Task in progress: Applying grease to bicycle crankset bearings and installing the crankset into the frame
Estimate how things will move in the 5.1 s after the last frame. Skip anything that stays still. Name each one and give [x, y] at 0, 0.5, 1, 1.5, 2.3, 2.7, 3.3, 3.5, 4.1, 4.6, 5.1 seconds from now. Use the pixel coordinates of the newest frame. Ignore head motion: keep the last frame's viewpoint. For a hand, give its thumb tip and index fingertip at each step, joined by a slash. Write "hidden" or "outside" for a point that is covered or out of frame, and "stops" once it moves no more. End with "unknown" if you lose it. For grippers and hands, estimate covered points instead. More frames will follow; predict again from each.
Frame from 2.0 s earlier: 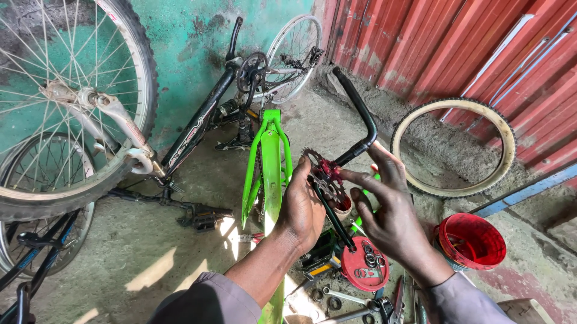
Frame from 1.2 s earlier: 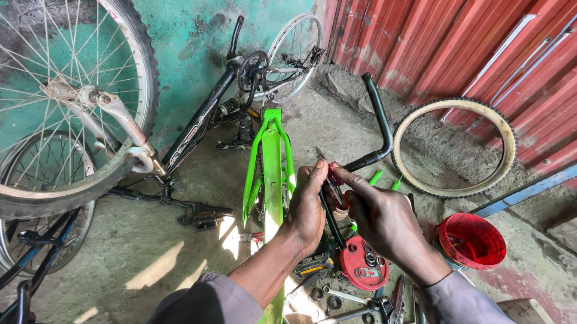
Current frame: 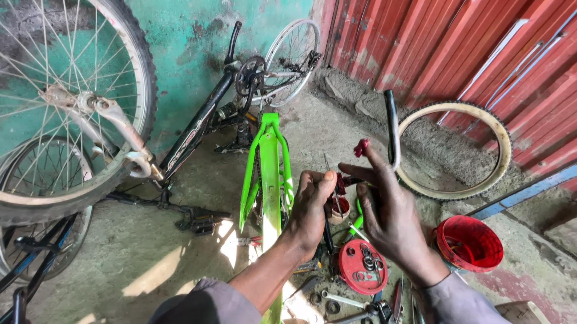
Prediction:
black one-piece crankset with chainring and pedal: [338, 184] [331, 186] [322, 185] [318, 185] [317, 178] [311, 180] [317, 184] [319, 182] [314, 183] [315, 186] [241, 154]
left hand: [332, 172]/[331, 185] [317, 171]/[327, 185] [305, 165]/[327, 179] [295, 163]/[315, 178] [294, 167]/[311, 176] [282, 165]/[305, 176] [289, 169]/[315, 178] [291, 168]/[312, 178] [287, 167]/[307, 177] [288, 159]/[303, 182] [194, 138]/[231, 151]
right hand: [363, 188]/[366, 145] [356, 206]/[350, 160] [350, 212]/[342, 164] [350, 212]/[338, 163] [351, 204]/[365, 148] [344, 217]/[354, 160] [338, 214]/[353, 154] [360, 204]/[372, 145] [386, 193]/[395, 139] [364, 205]/[390, 139] [379, 179]/[351, 160]

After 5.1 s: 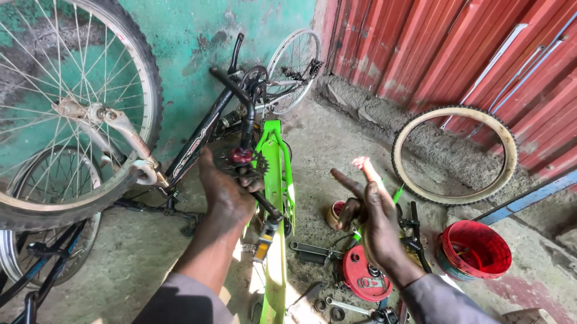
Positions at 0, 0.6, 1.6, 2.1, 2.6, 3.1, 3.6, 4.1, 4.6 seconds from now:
black one-piece crankset with chainring and pedal: [243, 157] [252, 157] [242, 155] [232, 161] [221, 157] [235, 161] [257, 183] [262, 184] [265, 182]
bright green bicycle frame: [275, 186] [275, 186] [273, 177] [273, 189] [278, 194] [287, 209] [293, 216] stops
left hand: [198, 142]/[234, 155] [217, 138]/[244, 152] [207, 135]/[232, 151] [197, 142]/[222, 157] [184, 145]/[209, 158] [207, 150]/[228, 159] [233, 174]/[251, 175] [239, 163]/[256, 176] [242, 170]/[255, 182]
right hand: [378, 180]/[351, 161] [367, 147]/[348, 143] [280, 175]/[298, 173] [293, 176]/[296, 183] [300, 180]/[294, 191] [307, 206]/[299, 216] [313, 217]/[308, 223] [320, 182]/[338, 178] [339, 147]/[329, 146]

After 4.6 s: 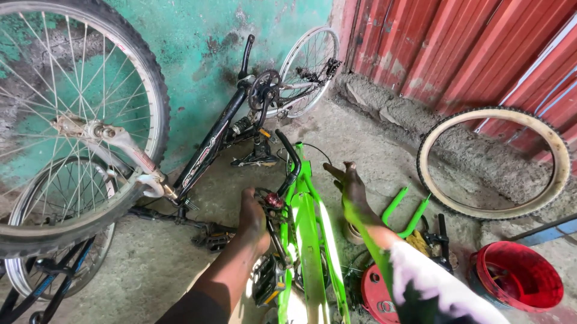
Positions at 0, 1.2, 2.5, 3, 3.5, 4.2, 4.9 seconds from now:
black one-piece crankset with chainring and pedal: [273, 202] [275, 207] [367, 232] [365, 236] [363, 237] [367, 237] [368, 237]
bright green bicycle frame: [307, 229] [313, 217] [347, 197] stops
left hand: [248, 188]/[262, 200] [255, 194]/[272, 194] [340, 233]/[360, 233] [338, 233]/[350, 226] [336, 232]/[351, 228] [341, 234]/[353, 227] [341, 233]/[356, 227]
right hand: [357, 163]/[345, 161] [349, 166]/[321, 173] [372, 163]/[357, 157] [364, 178]/[361, 174] [357, 181]/[358, 168] [358, 192]/[363, 171] [352, 188]/[358, 170]

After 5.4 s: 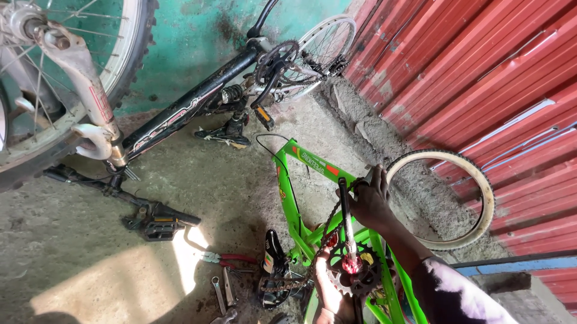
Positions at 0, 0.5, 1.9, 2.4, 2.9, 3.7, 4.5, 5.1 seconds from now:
right hand: [339, 194]/[354, 192] [346, 197]/[356, 188] [388, 185]/[371, 184] [386, 189]/[373, 191] [364, 195]/[355, 194] [353, 188]/[355, 189] [416, 165]/[418, 150] [393, 191]/[369, 185]

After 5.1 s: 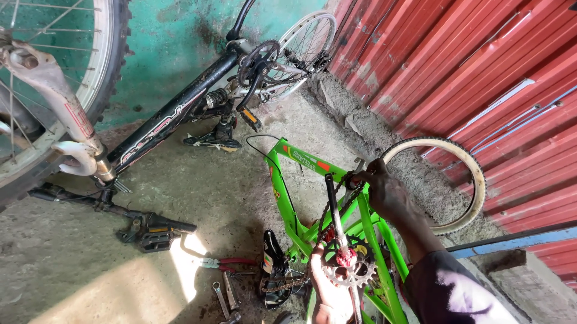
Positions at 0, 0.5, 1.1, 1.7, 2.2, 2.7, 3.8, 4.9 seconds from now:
black one-piece crankset with chainring and pedal: [347, 259] [344, 261] [297, 232] [299, 189] [279, 184] [276, 190] [264, 182] [295, 162]
bright green bicycle frame: [331, 212] [331, 212] [340, 242] [341, 249] [319, 234] [322, 236] [330, 242] [327, 237]
left hand: [318, 250]/[331, 248] [314, 249]/[328, 248] [271, 211]/[288, 222] [309, 175]/[292, 201] [284, 166]/[272, 194] [282, 170]/[267, 200] [282, 187]/[250, 178] [297, 186]/[287, 153]
right hand: [377, 184]/[354, 180] [381, 182]/[375, 168] [378, 215]/[386, 221] [372, 211]/[367, 227] [362, 214]/[358, 224] [370, 211]/[360, 218] [372, 220]/[362, 229] [367, 226]/[350, 264]

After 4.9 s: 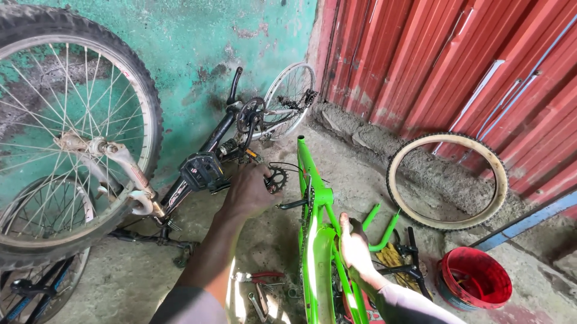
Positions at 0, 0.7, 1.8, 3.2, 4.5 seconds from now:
black one-piece crankset with chainring and pedal: [274, 182] [285, 177] [291, 197] [301, 200] [298, 202]
left hand: [280, 198]/[268, 177] [292, 181]/[282, 174] [288, 185]/[282, 194] [295, 191]/[296, 207] [312, 220]/[294, 208]
right hand: [345, 216]/[344, 250] [339, 226]/[341, 225] [340, 224]/[343, 224] [334, 228]/[345, 223] [327, 233]/[345, 223]

